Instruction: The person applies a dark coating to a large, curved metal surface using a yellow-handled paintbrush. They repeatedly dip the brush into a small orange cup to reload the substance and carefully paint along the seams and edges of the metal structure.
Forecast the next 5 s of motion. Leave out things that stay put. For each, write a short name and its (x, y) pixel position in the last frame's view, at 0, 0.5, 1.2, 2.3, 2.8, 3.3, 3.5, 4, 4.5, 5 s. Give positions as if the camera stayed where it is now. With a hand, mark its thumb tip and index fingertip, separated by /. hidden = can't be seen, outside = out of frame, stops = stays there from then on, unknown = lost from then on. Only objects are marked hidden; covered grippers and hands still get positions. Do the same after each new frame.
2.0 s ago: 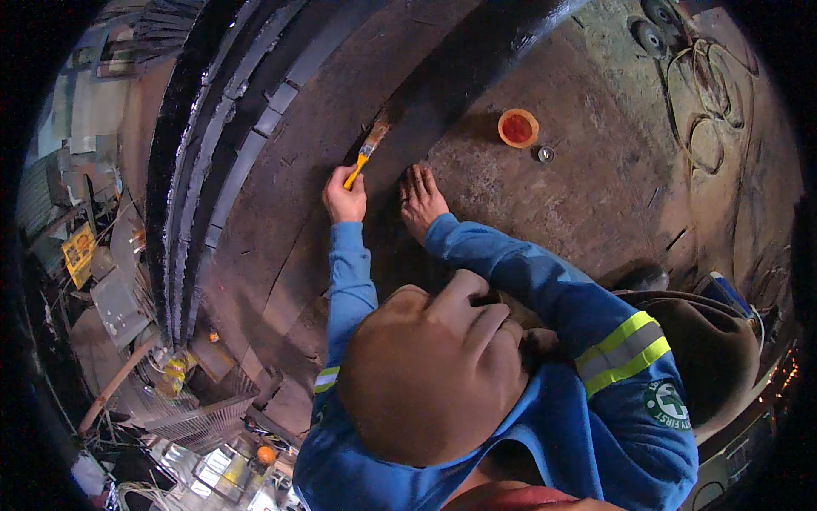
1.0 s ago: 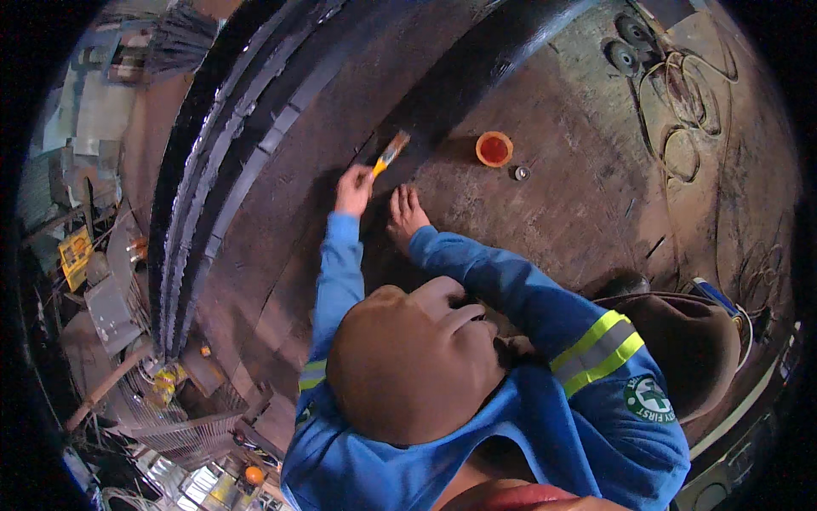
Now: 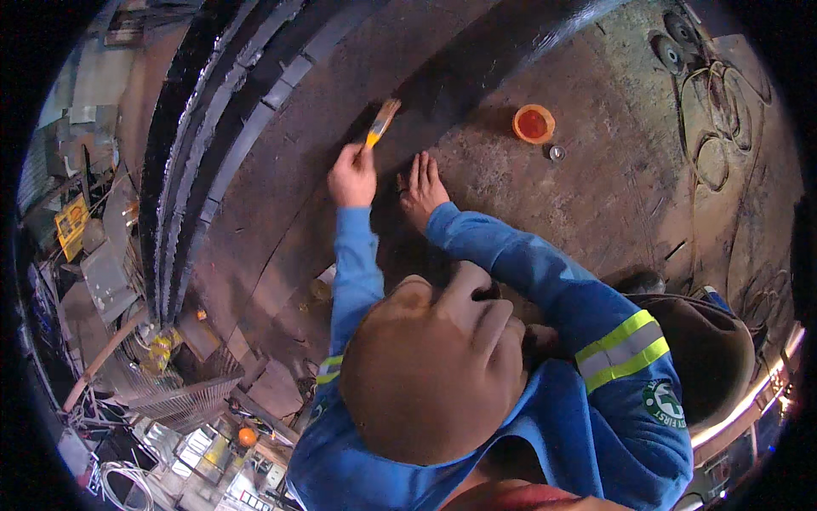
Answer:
yellow-handled paintbrush: (377, 130) (418, 99) (419, 121) (383, 148) (398, 154) (403, 109) (402, 116) (385, 103) (536, 114) (530, 116)
left hand: (373, 147)/(367, 148) (403, 118)/(397, 117) (401, 139)/(394, 137) (379, 166)/(373, 166) (390, 167)/(384, 165) (388, 123)/(381, 123) (386, 131)/(378, 130) (373, 131)/(362, 124) (510, 105)/(506, 95) (507, 109)/(508, 105)
right hand: (404, 196)/(408, 169) (406, 195)/(403, 170) (400, 207)/(397, 180) (404, 205)/(406, 187) (397, 211)/(397, 187) (398, 212)/(393, 181) (408, 213)/(391, 183) (454, 226)/(433, 187) (446, 357)/(456, 379) (547, 169)/(556, 143)

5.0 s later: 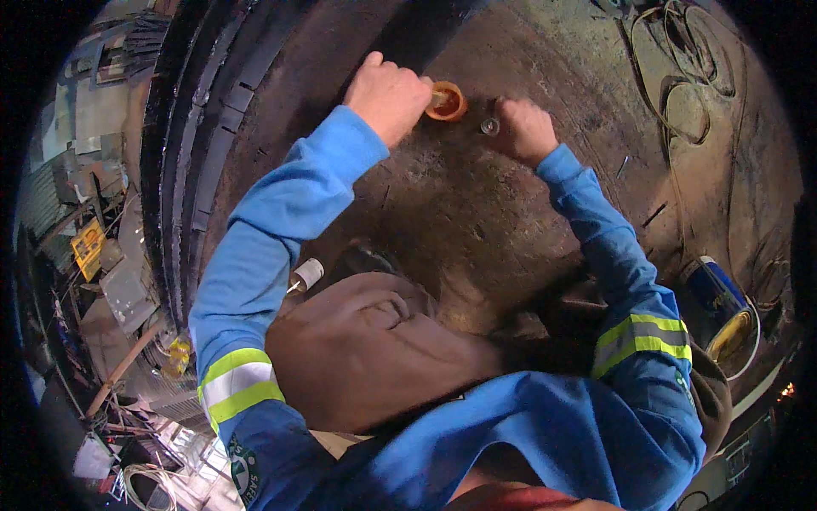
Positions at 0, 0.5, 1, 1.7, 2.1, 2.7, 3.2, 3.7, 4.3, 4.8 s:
yellow-handled paintbrush: (435, 97) (429, 106) (389, 148) (282, 150) (322, 166) (362, 141) (366, 110) (379, 133) (327, 147) (321, 155)
small orange cup: (446, 102) (428, 115) (404, 148) (406, 137) stops
left hand: (409, 97)/(412, 93) (403, 110)/(408, 104) (373, 151)/(372, 140) (279, 180)/(276, 169) (317, 180)/(315, 170) (345, 153)/(342, 149) (356, 130)/(353, 126) (369, 143)/(365, 137) (322, 164)/(320, 161) (314, 175)/(311, 172)
right hand: (484, 145)/(491, 118) (448, 131)/(446, 98) (426, 154)/(429, 121) (440, 176)/(450, 144) (393, 224)/(390, 205) (324, 235)/(321, 220) (323, 230)/(317, 211) (328, 211)/(321, 197) (336, 236)/(339, 220) (333, 234)/(338, 222)

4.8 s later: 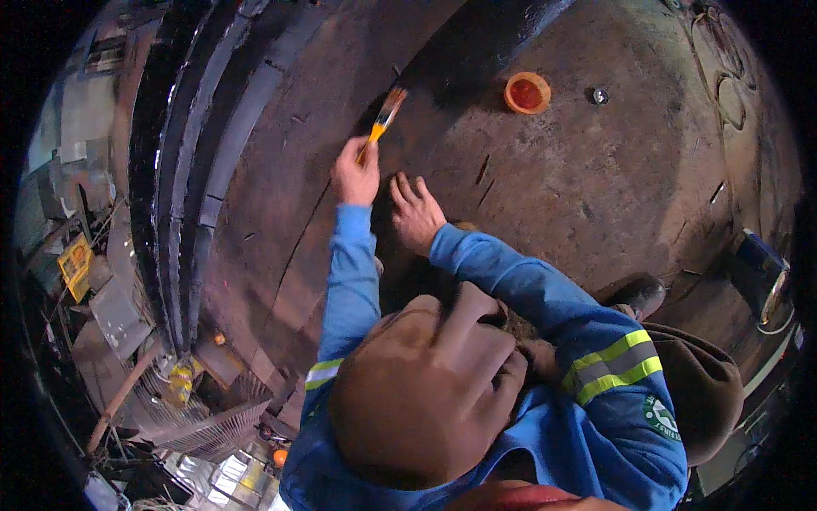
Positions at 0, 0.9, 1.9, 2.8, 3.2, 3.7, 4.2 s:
yellow-handled paintbrush: (383, 120) (415, 98) (421, 135) (361, 166) (357, 158) (369, 133) (451, 116)
left hand: (374, 143)/(367, 141) (395, 132)/(396, 117) (397, 152)/(403, 136) (355, 179)/(350, 177) (356, 171)/(351, 170) (364, 153)/(360, 151) (424, 133)/(427, 117)

